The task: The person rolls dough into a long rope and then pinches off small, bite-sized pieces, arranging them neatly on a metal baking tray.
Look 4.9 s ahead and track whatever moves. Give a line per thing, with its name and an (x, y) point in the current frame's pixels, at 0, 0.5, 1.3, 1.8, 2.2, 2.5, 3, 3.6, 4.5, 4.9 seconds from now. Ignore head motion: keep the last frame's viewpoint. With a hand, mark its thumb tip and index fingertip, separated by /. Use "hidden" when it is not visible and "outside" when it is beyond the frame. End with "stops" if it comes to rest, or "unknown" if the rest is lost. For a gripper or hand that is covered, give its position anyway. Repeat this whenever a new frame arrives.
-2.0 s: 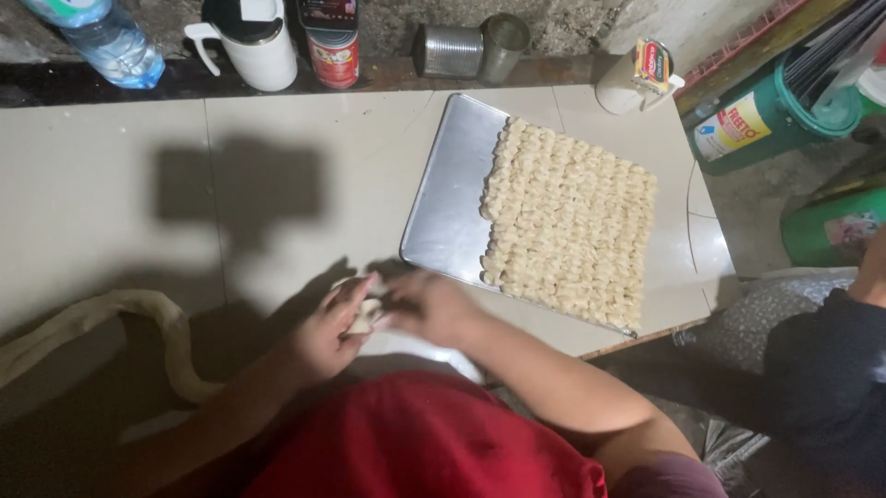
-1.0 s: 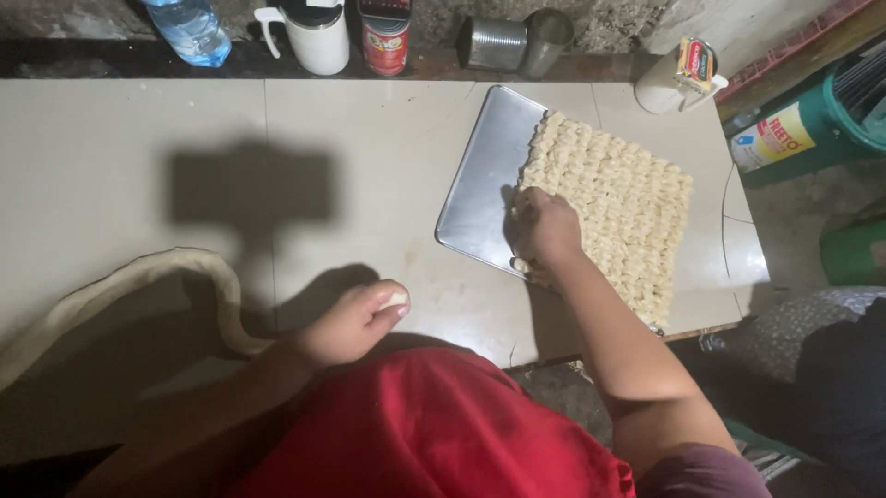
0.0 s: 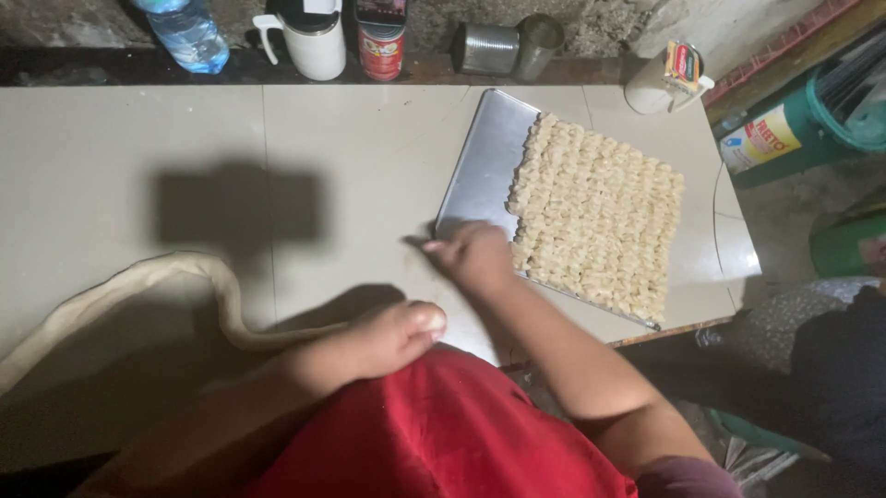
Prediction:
left hand: (437, 335)/(442, 328) (395, 322)/(399, 299) (425, 332)/(426, 335) (400, 323)/(403, 316) (397, 316)/(398, 258) (411, 307)/(405, 310) (382, 305)/(385, 295) (381, 307)/(383, 290) (419, 329)/(426, 323) (382, 322)/(389, 308)
right hand: (417, 240)/(435, 248) (507, 228)/(523, 207) (412, 250)/(427, 258) (514, 231)/(517, 212) (387, 308)/(385, 294) (384, 288)/(392, 278) (499, 249)/(504, 235) (504, 239)/(505, 228) (433, 249)/(446, 253) (498, 243)/(506, 236)

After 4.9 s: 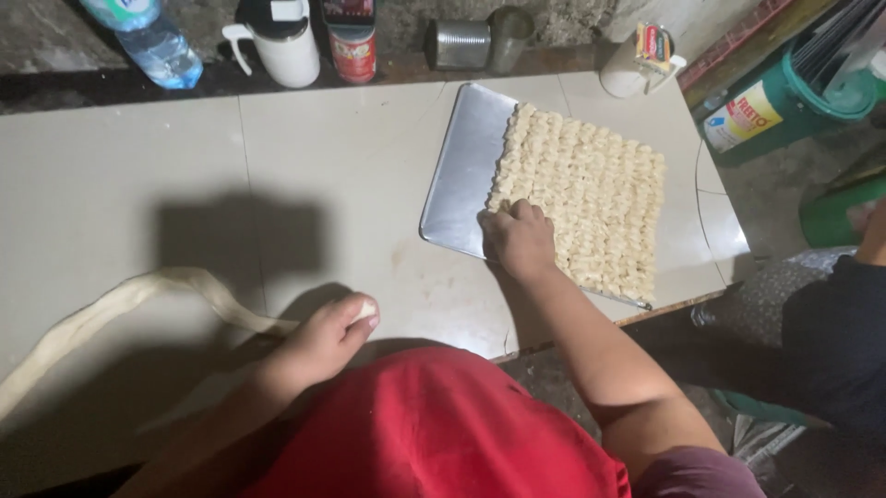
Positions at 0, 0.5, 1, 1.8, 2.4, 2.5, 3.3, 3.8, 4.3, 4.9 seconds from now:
long dough rope: (161, 279) (176, 283) (149, 289) (145, 293) (160, 288) (154, 287) (155, 289) (156, 279) (154, 281) (106, 307)
small dough piece: hidden hidden hidden hidden hidden hidden hidden (387, 254) (470, 111) (470, 111)
left hand: (375, 321)/(381, 307) (360, 322)/(360, 305) (371, 342)/(369, 326) (352, 340)/(345, 280) (399, 360)/(408, 349) (374, 333)/(376, 316) (350, 326)/(350, 270) (391, 312)/(390, 306) (355, 302)/(369, 264) (389, 318)/(392, 318)
right hand: (485, 235)/(492, 228) (365, 300)/(365, 287) (443, 254)/(452, 249) (344, 335)/(343, 324) (404, 258)/(418, 262) (450, 265)/(451, 262) (346, 323)/(351, 309) (352, 253)/(371, 268) (397, 225)/(402, 192) (333, 297)/(354, 298)

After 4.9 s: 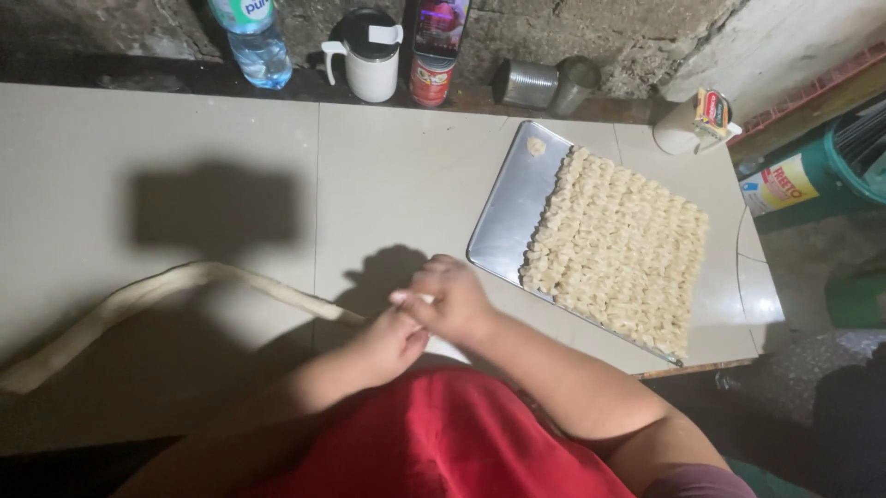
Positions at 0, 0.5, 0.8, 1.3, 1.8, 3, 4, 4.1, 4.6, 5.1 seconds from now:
long dough rope: (187, 275) (184, 276) (180, 273) (188, 277) (185, 270) (205, 298) (206, 309) (203, 311) (203, 309) (225, 317)
small dough piece: (424, 297) (534, 159) stops
small dough piece: hidden hidden hidden hidden hidden hidden (519, 216) (566, 203) (514, 171) (514, 171)
left hand: (435, 328)/(438, 329) (397, 321)/(408, 304) (385, 318)/(384, 260) (433, 346)/(440, 340) (394, 313)/(408, 267) (375, 326)/(410, 302) (397, 328)/(404, 321) (388, 328)/(389, 313) (373, 321)/(363, 265) (408, 334)/(412, 323)
right hand: (394, 300)/(411, 304) (529, 183)/(540, 180) (377, 309)/(374, 301) (414, 225)/(429, 244) (466, 227)/(467, 210) (525, 202)/(514, 217) (518, 229)/(508, 213) (570, 213)/(550, 204) (373, 311)/(365, 302) (400, 287)/(404, 289)

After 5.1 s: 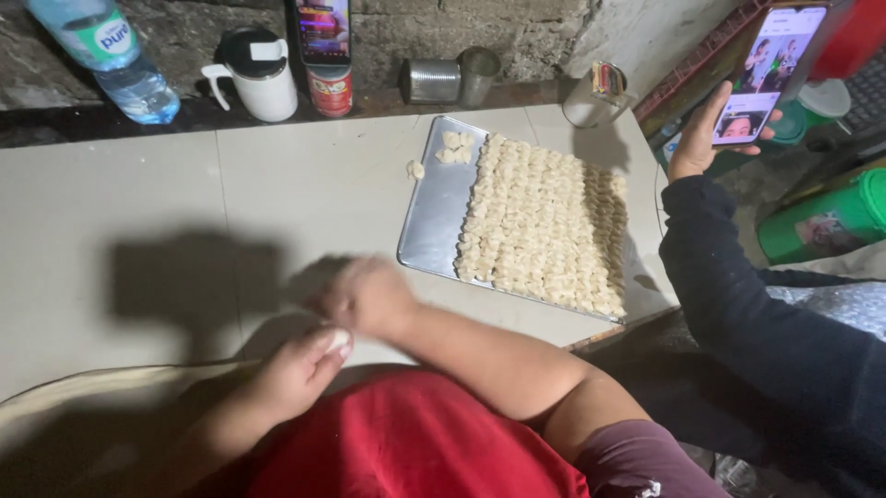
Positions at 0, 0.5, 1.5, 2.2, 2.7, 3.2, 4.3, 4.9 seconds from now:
long dough rope: (133, 378) (118, 395) (123, 396) (117, 398) (136, 395) (100, 403) stops
small dough piece: hidden hidden (400, 244) (452, 176) (452, 176) hidden hidden hidden
left hand: (344, 353)/(349, 341) (312, 360)/(328, 326) (320, 352)/(325, 338) (289, 356)/(297, 331) (355, 370)/(350, 382) (292, 369)/(318, 339) (308, 377)/(300, 330) (222, 398)/(219, 355)
right hand: (325, 307)/(331, 309) (404, 240)/(407, 237) (387, 274)/(393, 237) (294, 331)/(286, 317) (342, 250)/(368, 245) (418, 212)/(421, 185) (491, 155)/(483, 135) (402, 168)/(405, 166)

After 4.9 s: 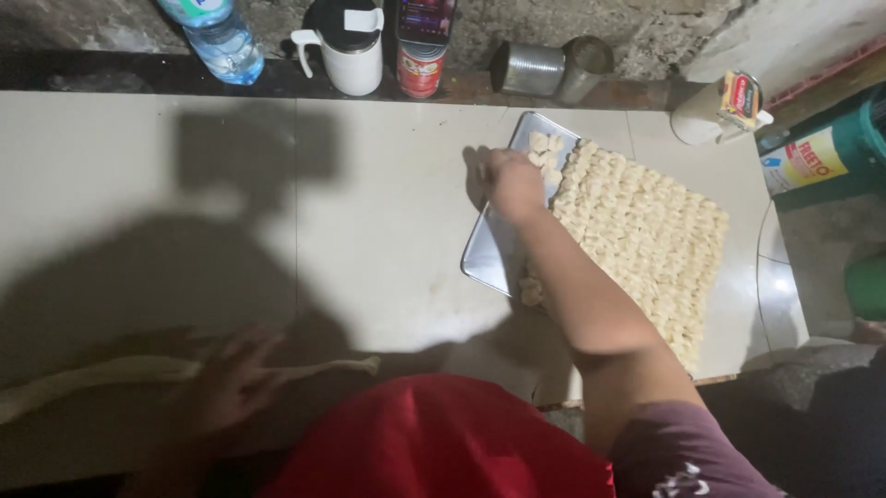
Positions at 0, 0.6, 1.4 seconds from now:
long dough rope: (163, 368) (164, 378) (164, 404)
right hand: (486, 166)/(488, 163) (409, 312)/(400, 276) (404, 374)/(405, 351)

